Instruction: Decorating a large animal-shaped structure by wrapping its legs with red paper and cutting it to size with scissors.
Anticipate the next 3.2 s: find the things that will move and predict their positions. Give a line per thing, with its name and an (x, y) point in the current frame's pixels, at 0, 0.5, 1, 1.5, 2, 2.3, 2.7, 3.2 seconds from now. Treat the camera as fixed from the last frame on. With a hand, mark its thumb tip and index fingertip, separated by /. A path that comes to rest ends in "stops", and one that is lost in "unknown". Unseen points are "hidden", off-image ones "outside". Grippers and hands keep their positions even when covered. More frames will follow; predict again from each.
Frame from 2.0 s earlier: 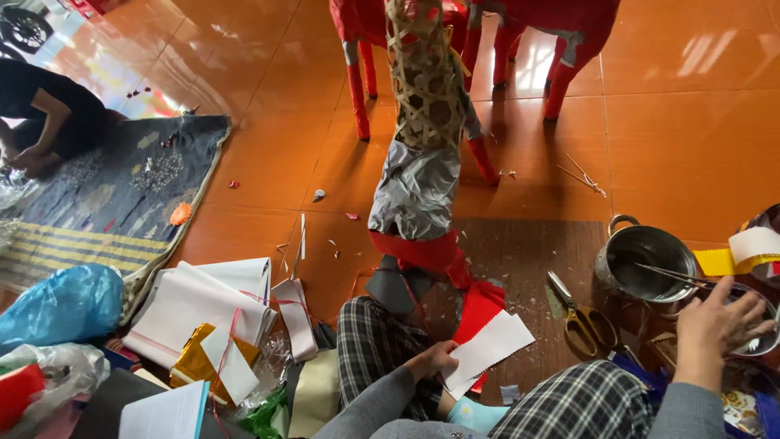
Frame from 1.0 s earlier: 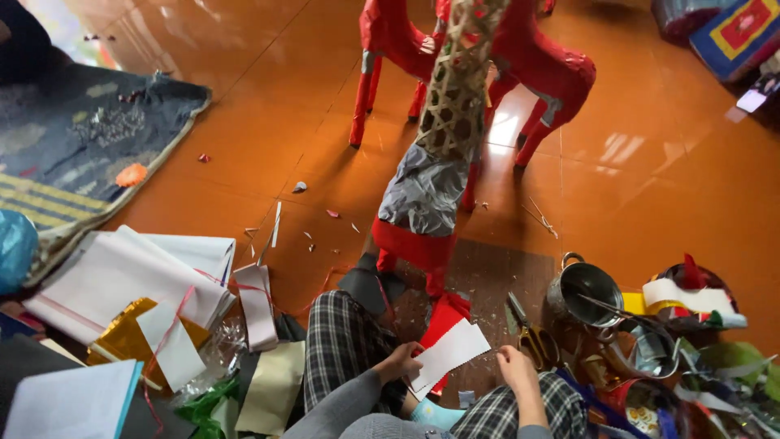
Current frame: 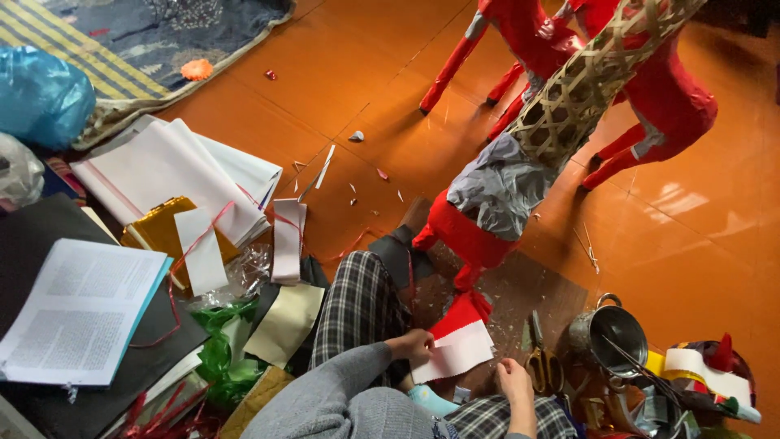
red paper strip with white backing: (451, 345) (451, 337) (454, 339) (451, 325) (450, 339) (462, 343) (465, 335) (464, 333)
red and white paper strip with serrated edge: (461, 361) (463, 354) (466, 359) (469, 352) (474, 342) (487, 344) (469, 356) (473, 356)
left hand: (432, 356)/(433, 352) (438, 342)/(438, 335) (442, 342)/(440, 338) (426, 339)/(433, 332) (434, 350)/(446, 342) (440, 352)/(452, 356) (441, 348)/(448, 343) (446, 343)/(453, 338)
right hand: (499, 363)/(501, 363) (503, 365)/(504, 365) (506, 367)/(507, 367) (437, 369)/(439, 342) (454, 341)/(451, 352) (481, 340)/(477, 336) (521, 356)/(523, 349) (628, 372)/(633, 365)

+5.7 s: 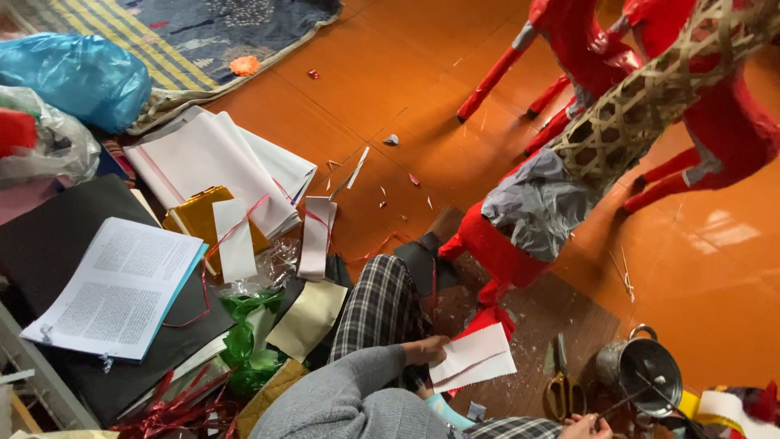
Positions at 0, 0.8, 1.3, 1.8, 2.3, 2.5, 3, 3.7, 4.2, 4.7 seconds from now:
thin glue applicator stick: (626, 401) (617, 399) (616, 397) (615, 394) (616, 393) (616, 393) (614, 393) (611, 390) (610, 385) (607, 383)
right hand: (598, 415)/(603, 417) (593, 423)/(605, 416) (588, 410)/(604, 417) (589, 410)/(600, 415) (591, 410)/(600, 416) (590, 409)/(600, 414) (589, 410)/(599, 416) (585, 409)/(595, 412) (584, 407)/(594, 406) (583, 402)/(594, 404)

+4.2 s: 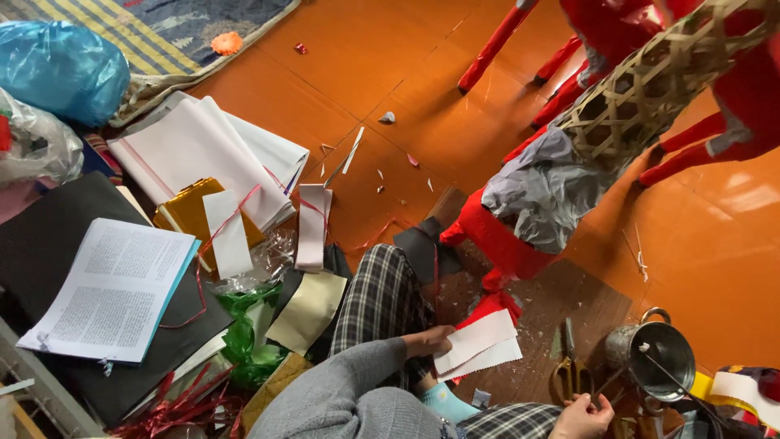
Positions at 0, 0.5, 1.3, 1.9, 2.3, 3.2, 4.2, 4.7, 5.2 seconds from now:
red paper strip with white backing: (475, 338) (474, 337) (471, 334) (476, 333) (477, 334) (482, 334) (461, 281) (463, 302) (454, 313)
red and white paper strip with serrated edge: (483, 360) (482, 358) (480, 355) (491, 354) (495, 352) (500, 353) (456, 350) stops
thin glue applicator stick: (617, 373) (615, 369) (566, 357) (503, 358) (488, 343) (472, 353) (505, 343) (555, 340) (610, 337)
left hand: (448, 345)/(451, 343) (446, 341)/(451, 342) (448, 341)/(456, 328) (453, 356)/(463, 341) (454, 356)/(462, 348) (460, 358)/(467, 357) (452, 270)/(465, 267) (455, 294)/(465, 285) (448, 300)/(459, 301)
right hand: (589, 396)/(600, 395) (589, 390)/(600, 392) (545, 395)/(544, 385) (501, 391)/(506, 377) (492, 382)/(495, 361) (473, 388)/(479, 374) (498, 401)/(502, 382) unknown

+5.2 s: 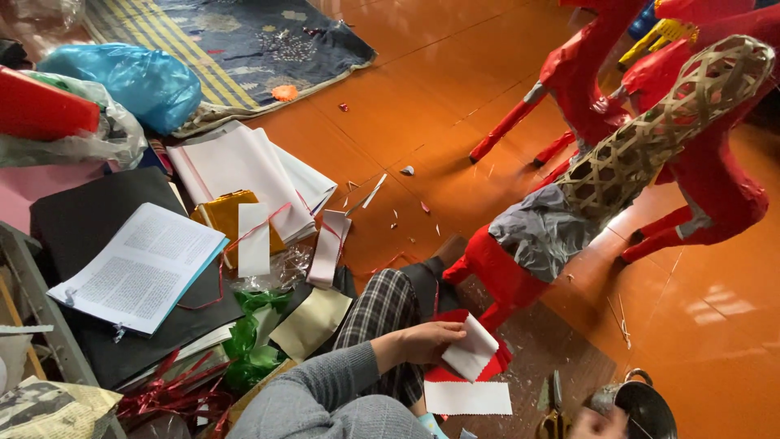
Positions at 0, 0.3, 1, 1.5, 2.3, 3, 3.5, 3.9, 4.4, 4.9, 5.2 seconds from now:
red paper strip with white backing: (470, 348) (480, 355) (477, 384) (480, 388) (503, 276) (512, 272) (505, 277) (503, 280) (509, 276) (509, 264) (510, 263)
thin glue applicator stick: (612, 405) (617, 436) stops
left hand: (466, 334)/(475, 337) (475, 346)/(486, 349) (479, 379)/(479, 377) (476, 380)/(482, 374) (455, 242)/(458, 244) (492, 219)/(492, 234) (483, 229)/(481, 237) (489, 232)/(491, 230) (467, 223)/(477, 224) (488, 227)/(500, 214) (488, 231)/(498, 217)
right hand: (593, 417)/(609, 403) (471, 382)/(472, 375) (487, 384)/(507, 370) (483, 396)/(497, 365) (560, 315)/(545, 311) (561, 300)/(547, 296) (561, 297)/(548, 296) (551, 295)/(548, 282) (566, 330)/(574, 308) (534, 286)/(552, 281) (542, 276)/(546, 276)

